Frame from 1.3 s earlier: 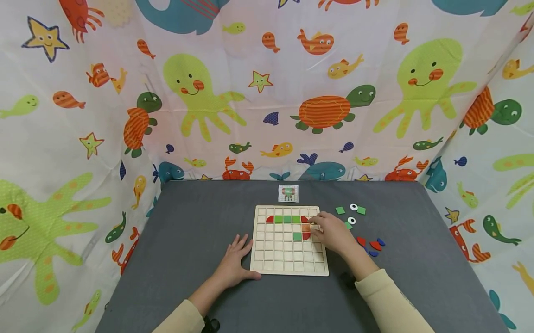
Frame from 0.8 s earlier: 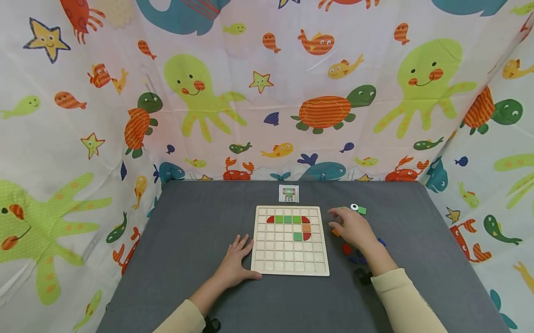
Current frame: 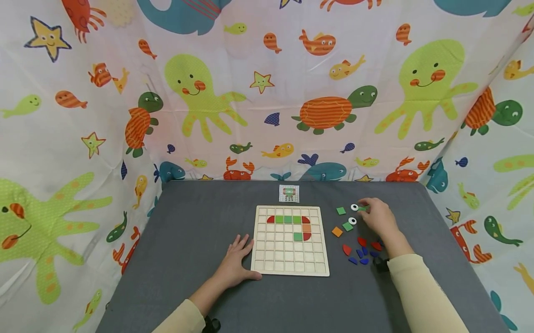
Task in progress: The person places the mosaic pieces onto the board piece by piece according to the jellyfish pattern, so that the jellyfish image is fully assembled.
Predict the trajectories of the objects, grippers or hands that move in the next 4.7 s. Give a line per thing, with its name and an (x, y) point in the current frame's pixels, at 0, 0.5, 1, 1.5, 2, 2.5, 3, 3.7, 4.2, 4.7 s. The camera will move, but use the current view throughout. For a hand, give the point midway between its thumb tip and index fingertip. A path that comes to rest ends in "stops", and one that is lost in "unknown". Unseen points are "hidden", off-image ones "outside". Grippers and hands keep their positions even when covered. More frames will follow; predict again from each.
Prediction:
green square tile: (362, 209) (362, 211) (360, 212) (339, 216) (314, 226) (295, 232) (289, 234) stops
right hand: (359, 207) (361, 210) (360, 213) (339, 217) (315, 226) (296, 232) (289, 235) (288, 237) (299, 224) (324, 210)

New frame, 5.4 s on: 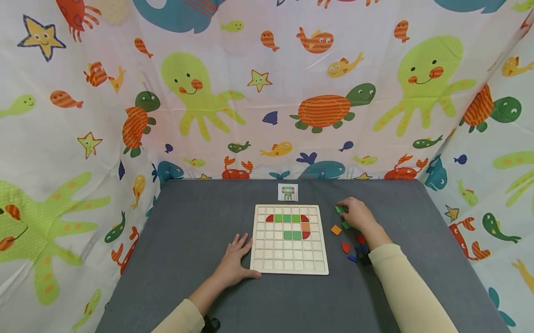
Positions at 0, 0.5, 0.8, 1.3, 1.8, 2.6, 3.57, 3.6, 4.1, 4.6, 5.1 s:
green square tile: (340, 209) (336, 209) (325, 210) (305, 216) (284, 229) (278, 234) stops
red quarter-circle tile: (345, 248) (345, 248) (345, 248) (345, 248) (345, 248) (345, 248) (345, 247) (345, 247) (345, 247) (341, 241) (308, 231)
right hand: (340, 208) (336, 209) (326, 210) (306, 216) (285, 228) (279, 234) (312, 231) (315, 231) (344, 245) (341, 242) (310, 231)

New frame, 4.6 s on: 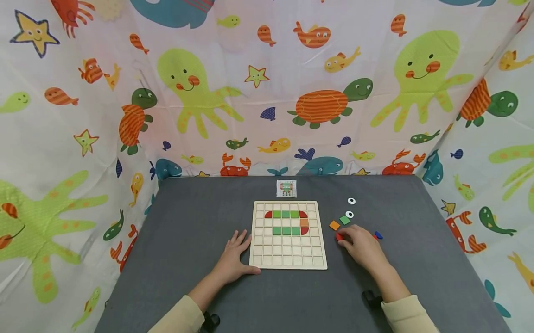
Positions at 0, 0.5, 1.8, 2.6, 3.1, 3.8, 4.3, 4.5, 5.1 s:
red quarter-circle tile: (339, 237) (306, 227) (268, 229) stops
orange square tile: (335, 225) (335, 225) (335, 225) (335, 225) (334, 225) (334, 224) (332, 225) (327, 222) (300, 216)
right hand: (339, 237) (308, 227) (269, 231) (274, 227) (302, 222) (331, 223) (331, 224) (326, 221) (299, 216)

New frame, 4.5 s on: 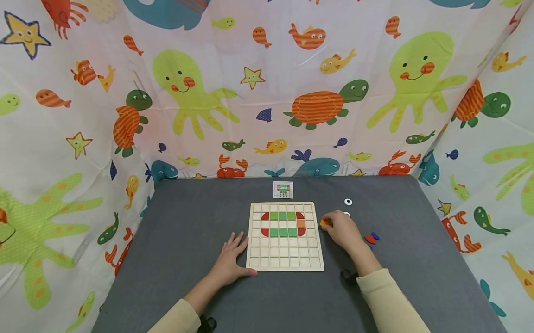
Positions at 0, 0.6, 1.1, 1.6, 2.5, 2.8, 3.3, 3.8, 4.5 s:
orange square tile: (324, 223) (296, 218) (277, 219) (266, 221) stops
right hand: (323, 222) (295, 217) (277, 218) (266, 220) (264, 222) (265, 221) (282, 211) (313, 201) (345, 199)

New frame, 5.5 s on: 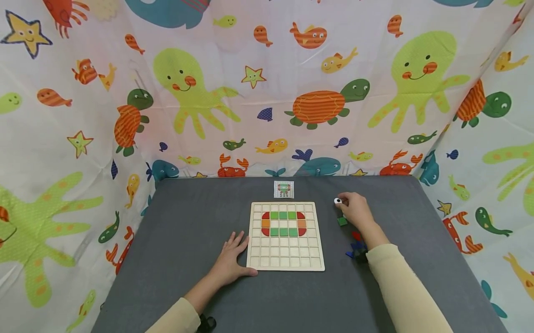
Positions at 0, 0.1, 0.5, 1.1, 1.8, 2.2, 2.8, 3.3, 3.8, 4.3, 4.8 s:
round white eye piece: (338, 201) (333, 202) (311, 212) (292, 221) stops
round white eye piece: (347, 215) (347, 215) (347, 215) (347, 215) (347, 215) (346, 215) (346, 215) (348, 214) (320, 211) (292, 215) (282, 220)
right hand: (338, 200) (333, 201) (309, 213) (293, 221) (297, 217) (320, 211) (346, 213) (347, 214) (321, 211) (292, 215) (281, 220)

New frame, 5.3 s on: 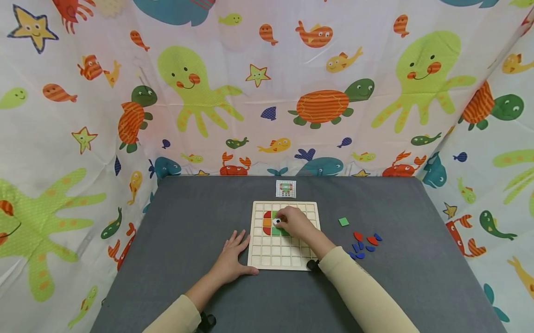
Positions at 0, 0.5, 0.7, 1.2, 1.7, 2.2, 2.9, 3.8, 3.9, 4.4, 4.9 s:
green square tile: (344, 221) (344, 221) (344, 221) (344, 221) (344, 221) (344, 221) (343, 222) (301, 234) (296, 237) (287, 242) (285, 240)
right hand: (277, 221) (276, 222) (276, 222) (276, 222) (283, 218) (316, 214) (344, 220) (304, 234) (298, 238) (288, 242) (284, 240)

